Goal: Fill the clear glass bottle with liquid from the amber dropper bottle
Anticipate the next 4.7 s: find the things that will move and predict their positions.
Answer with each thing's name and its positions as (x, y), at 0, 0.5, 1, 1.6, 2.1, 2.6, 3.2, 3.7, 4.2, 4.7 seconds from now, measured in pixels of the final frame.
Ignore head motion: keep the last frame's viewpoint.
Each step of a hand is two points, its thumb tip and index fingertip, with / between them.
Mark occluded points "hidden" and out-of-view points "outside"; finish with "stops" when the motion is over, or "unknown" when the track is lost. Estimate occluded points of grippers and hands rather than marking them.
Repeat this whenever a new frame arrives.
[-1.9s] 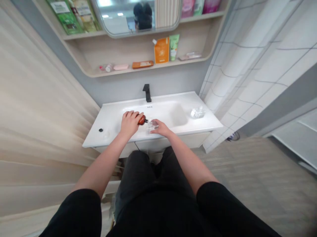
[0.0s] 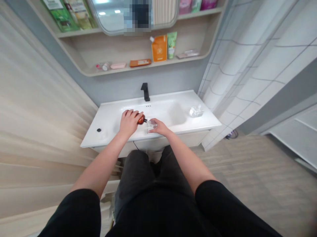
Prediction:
amber bottle: (138, 118) (138, 118) (138, 117) (138, 117) (139, 116) (139, 116) (140, 115) (141, 114) stops
left hand: (138, 120)/(144, 113) (138, 120)/(144, 114) (138, 120)/(144, 114) (139, 120)/(145, 114) (139, 119)/(145, 114) (140, 119)/(146, 114) (140, 119)/(147, 114) (142, 119)/(149, 116) (143, 119)/(151, 116) (144, 119)/(153, 118)

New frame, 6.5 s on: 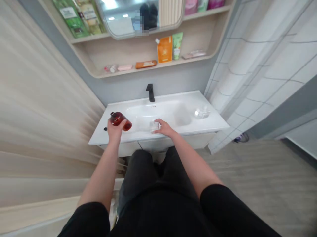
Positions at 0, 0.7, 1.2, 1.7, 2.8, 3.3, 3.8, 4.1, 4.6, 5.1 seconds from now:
amber bottle: (121, 122) (101, 119) stops
white pump top: (111, 134) (111, 134) (110, 134) (135, 124) (152, 123) (152, 124) (153, 122) (153, 122) (153, 122) (152, 125)
left hand: (125, 121)/(116, 116) (105, 120)/(95, 117) (112, 135)/(109, 133) (137, 124)/(137, 122) (155, 124)/(151, 116) (154, 125)/(150, 115) (153, 125)/(150, 115) (154, 125)/(150, 115) (156, 125)/(152, 115) (152, 128)/(150, 118)

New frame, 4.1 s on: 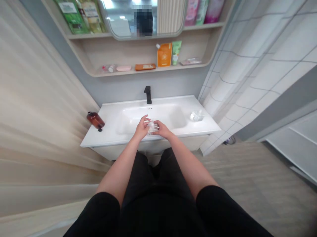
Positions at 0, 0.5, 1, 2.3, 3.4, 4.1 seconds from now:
amber bottle: (96, 120) (96, 120) (96, 120) (96, 120) (95, 116) (155, 125)
clear glass bottle: (154, 128) (154, 127) (153, 130) (195, 112) (193, 109) (193, 109)
white pump top: (151, 124) (151, 123) (150, 126) (197, 108) (195, 105) (195, 105)
left hand: (152, 127)/(149, 116) (154, 127)/(151, 117) (150, 129)/(148, 119) (138, 131)/(137, 133) (102, 115)/(89, 112) (110, 126)/(107, 122)
right hand: (151, 134)/(153, 124) (151, 134)/(153, 124) (151, 136)/(151, 126) (192, 114)/(202, 113) (163, 126)/(164, 126) (151, 131)/(153, 121)

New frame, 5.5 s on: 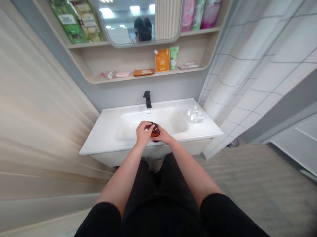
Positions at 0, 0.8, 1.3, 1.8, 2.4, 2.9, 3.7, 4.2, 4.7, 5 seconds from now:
amber bottle: (156, 132) (155, 133) (155, 133) (193, 122) (205, 121) (205, 121) (182, 134) (156, 155) (154, 157) (153, 157)
small black cap: (153, 125) (152, 126) (152, 125) (198, 116) (210, 114) (210, 114) (185, 126) (151, 152) (148, 151) (131, 147)
left hand: (154, 125)/(152, 125) (151, 126)/(152, 120) (154, 126)/(152, 119) (136, 136)/(136, 137) (137, 136)/(136, 138) (137, 136)/(135, 139) (137, 136)/(137, 136) (150, 151)/(153, 148) (149, 148)/(152, 148) (148, 149)/(151, 149)
right hand: (151, 139)/(151, 127) (151, 140)/(151, 126) (152, 140)/(151, 126) (183, 124)/(196, 118) (188, 124)/(189, 125) (170, 132)/(170, 130) (177, 137)/(184, 127) (155, 166)/(151, 148) (154, 165)/(150, 150) (152, 166)/(149, 151)

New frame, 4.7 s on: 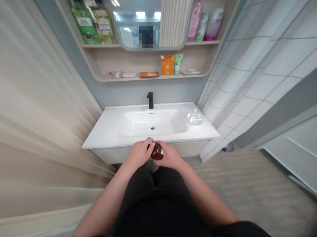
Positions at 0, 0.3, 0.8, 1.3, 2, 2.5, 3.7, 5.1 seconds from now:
amber bottle: (157, 152) (156, 152) (190, 130) (200, 124) stops
small black cap: (153, 145) (136, 141) (117, 138) (104, 135) stops
clear glass bottle with white pump: (196, 121) (196, 121) (196, 121) (196, 121) (196, 121) hidden (158, 145) (155, 157)
left hand: (153, 144)/(155, 144) (152, 145)/(154, 145) (114, 134)/(114, 135) (107, 135)/(105, 133) (109, 134)/(105, 133) (109, 135)/(105, 133) (153, 151)/(151, 137) (159, 161)/(157, 144)
right hand: (156, 160)/(153, 147) (155, 161)/(152, 148) (184, 131)/(193, 124) (194, 124)/(204, 120) unknown

